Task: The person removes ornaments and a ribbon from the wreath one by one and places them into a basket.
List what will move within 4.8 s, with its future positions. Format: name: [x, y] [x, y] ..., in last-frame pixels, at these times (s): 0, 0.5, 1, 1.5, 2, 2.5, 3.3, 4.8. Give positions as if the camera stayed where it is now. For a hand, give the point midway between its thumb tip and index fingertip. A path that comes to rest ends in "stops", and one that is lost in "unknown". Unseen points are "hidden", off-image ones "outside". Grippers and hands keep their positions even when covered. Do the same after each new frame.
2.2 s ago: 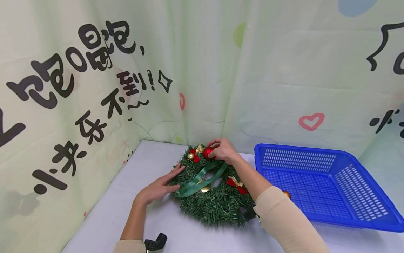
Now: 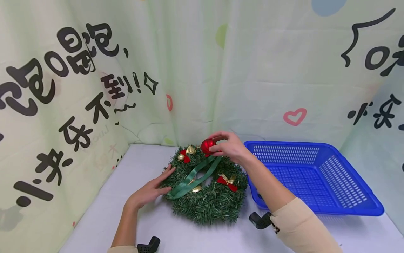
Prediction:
red ribbed ball ornament: [208, 147] [219, 146] [234, 145] [249, 151] [262, 157] [262, 165] [260, 172] [259, 174]
right hand: [215, 143] [227, 142] [240, 142] [255, 148] [267, 155] [267, 162] [265, 170] [264, 171]

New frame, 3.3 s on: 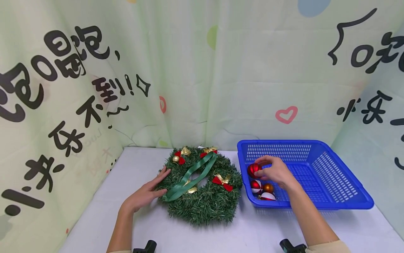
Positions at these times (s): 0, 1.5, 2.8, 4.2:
right hand: [259, 168] [258, 170] [244, 153] [214, 151]

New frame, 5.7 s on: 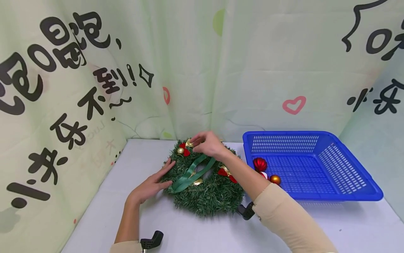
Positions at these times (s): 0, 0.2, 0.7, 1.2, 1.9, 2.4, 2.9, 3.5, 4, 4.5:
small gold ball ornament: [181, 150] [181, 150] [181, 150] [181, 150] [180, 151] [179, 152] [180, 151] [180, 150] [184, 149] [188, 147]
right hand: [197, 146] [194, 146] [189, 147] [187, 150] [186, 151] [185, 152] [185, 152] [186, 150] [189, 149] [193, 147]

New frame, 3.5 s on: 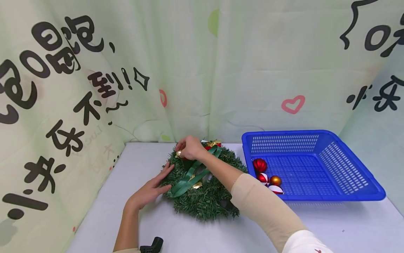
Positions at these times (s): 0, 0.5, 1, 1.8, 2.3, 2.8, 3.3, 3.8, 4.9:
small gold ball ornament: [179, 153] [182, 152] [187, 150] [196, 149] [205, 149] [220, 150] [235, 150] [253, 153] [269, 176]
right hand: [184, 153] [188, 151] [191, 150] [201, 150] [209, 150] [226, 150] [240, 151] [257, 153] [272, 175]

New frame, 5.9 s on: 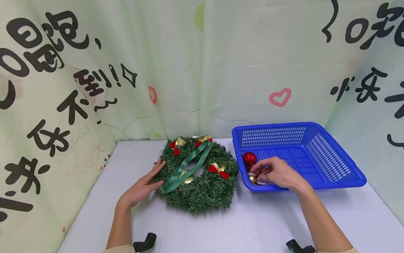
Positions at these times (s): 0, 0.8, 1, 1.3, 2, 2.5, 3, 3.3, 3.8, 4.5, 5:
right hand: [259, 175] [254, 167] [249, 161] [241, 154] [224, 138] [215, 133] [212, 136] [212, 137] [211, 137] [210, 141] [209, 144]

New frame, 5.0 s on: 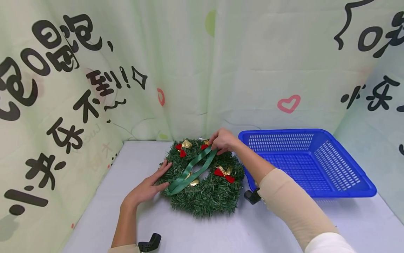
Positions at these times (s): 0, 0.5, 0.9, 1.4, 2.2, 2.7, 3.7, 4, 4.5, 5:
green satin ribbon: [193, 170] [193, 170] [194, 168] [197, 162] [205, 159] [219, 153] [253, 144] [262, 141] [272, 139] [281, 137]
right hand: [216, 147] [218, 144] [221, 140] [226, 134] [239, 129] [253, 124] [285, 113] [294, 110] [308, 107] [317, 102]

